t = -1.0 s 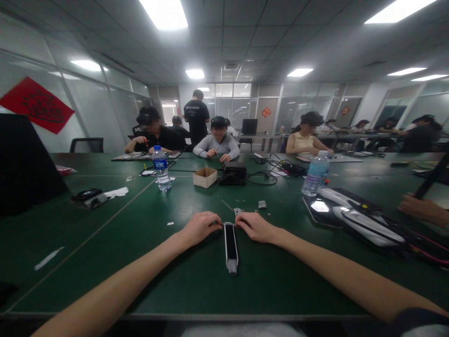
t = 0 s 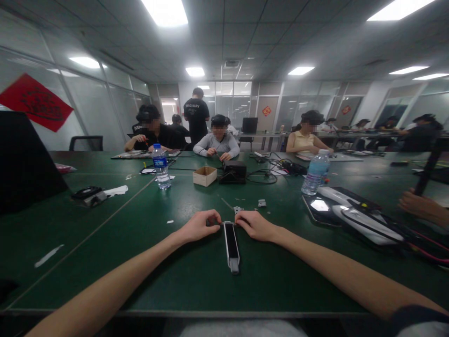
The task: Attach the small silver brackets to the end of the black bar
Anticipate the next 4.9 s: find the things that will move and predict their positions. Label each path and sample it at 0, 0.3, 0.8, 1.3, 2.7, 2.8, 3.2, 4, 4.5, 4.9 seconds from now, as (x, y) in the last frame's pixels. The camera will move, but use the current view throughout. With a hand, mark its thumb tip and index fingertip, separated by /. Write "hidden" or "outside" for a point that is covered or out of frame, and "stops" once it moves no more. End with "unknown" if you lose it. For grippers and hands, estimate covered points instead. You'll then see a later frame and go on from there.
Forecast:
left hand: (219, 227)/(220, 224) (219, 226)/(220, 224) (221, 227)/(221, 225) (220, 227)/(221, 225) (229, 231)/(228, 228) (228, 229)/(228, 226) (218, 225)/(223, 222) stops
right hand: (237, 222)/(236, 226) (237, 221)/(236, 226) (237, 222)/(236, 225) (237, 222)/(235, 225) (231, 229)/(228, 226) (231, 228)/(228, 225) (235, 224)/(228, 224) (238, 224)/(237, 227) (236, 224)/(236, 227) (242, 212)/(238, 206)

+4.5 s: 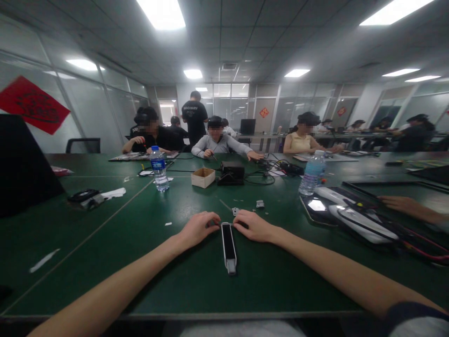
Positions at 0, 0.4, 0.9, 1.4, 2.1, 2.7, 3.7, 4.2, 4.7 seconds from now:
small silver bracket: (235, 212) (235, 212) (234, 210) (231, 210) (211, 219) (213, 221) stops
small silver bracket: (260, 203) (260, 203) (260, 203) (260, 203) (260, 203) (260, 203) (260, 203) (259, 204) (243, 215)
left hand: (217, 229)/(220, 224) (217, 230)/(220, 221) (217, 230)/(220, 219) (223, 229)/(222, 223) (211, 220)/(208, 227) (211, 221)/(209, 227) (216, 227)/(217, 226) stops
right hand: (235, 226)/(234, 228) (240, 213)/(236, 207) (240, 215)/(236, 215) (238, 217)/(231, 216) (237, 218)/(237, 219) (238, 226)/(240, 230) (237, 221)/(238, 223) (256, 204)/(262, 202) (243, 217)/(238, 214)

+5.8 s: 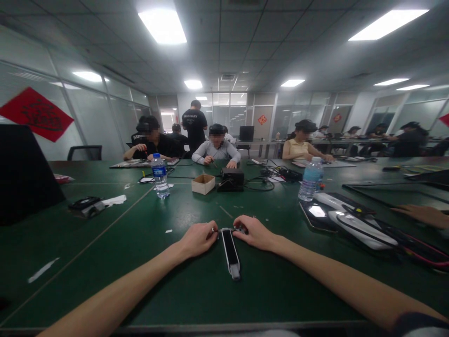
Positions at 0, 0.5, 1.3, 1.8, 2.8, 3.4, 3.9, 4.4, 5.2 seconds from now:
right hand: (234, 233)/(234, 227) (236, 233)/(232, 229) (250, 216)/(247, 218) (238, 226)/(234, 230) (238, 231)/(235, 231) (239, 233)/(237, 231) (238, 232)/(235, 230) (237, 232)/(234, 231) (245, 222)/(244, 222)

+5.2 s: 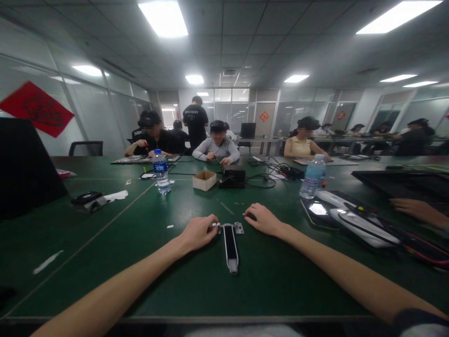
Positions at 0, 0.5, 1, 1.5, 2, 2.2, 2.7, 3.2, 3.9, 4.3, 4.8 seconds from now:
small silver bracket: (215, 226) (216, 226) (216, 230) (217, 235) (217, 228) stops
left hand: (217, 227)/(218, 226) (217, 227)/(218, 225) (228, 238)/(229, 236) (227, 237)/(229, 234) (218, 227)/(218, 226) stops
right hand: (246, 218)/(245, 218) (249, 218)/(253, 221) (235, 235)/(232, 237) (234, 234)/(229, 234) (241, 221)/(239, 224) (241, 226)/(240, 228) (241, 223)/(239, 224) (245, 216)/(242, 216) (241, 227)/(238, 224) stops

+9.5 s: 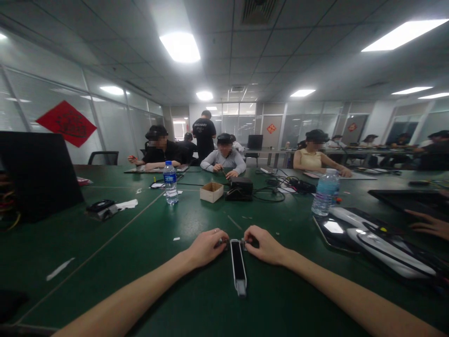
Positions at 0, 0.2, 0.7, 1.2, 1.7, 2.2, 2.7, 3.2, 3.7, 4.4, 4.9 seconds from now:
left hand: (224, 245)/(228, 243) (224, 245)/(228, 242) (224, 245)/(228, 243) (224, 242)/(227, 239) (233, 254)/(238, 252) (237, 253)/(238, 249) (223, 245)/(225, 239) stops
right hand: (246, 245)/(246, 242) (245, 244)/(245, 241) (281, 239)/(272, 232) (253, 238)/(254, 239) (238, 256)/(240, 257) (239, 253)/(240, 253) (247, 239)/(246, 241) (247, 244)/(246, 243) stops

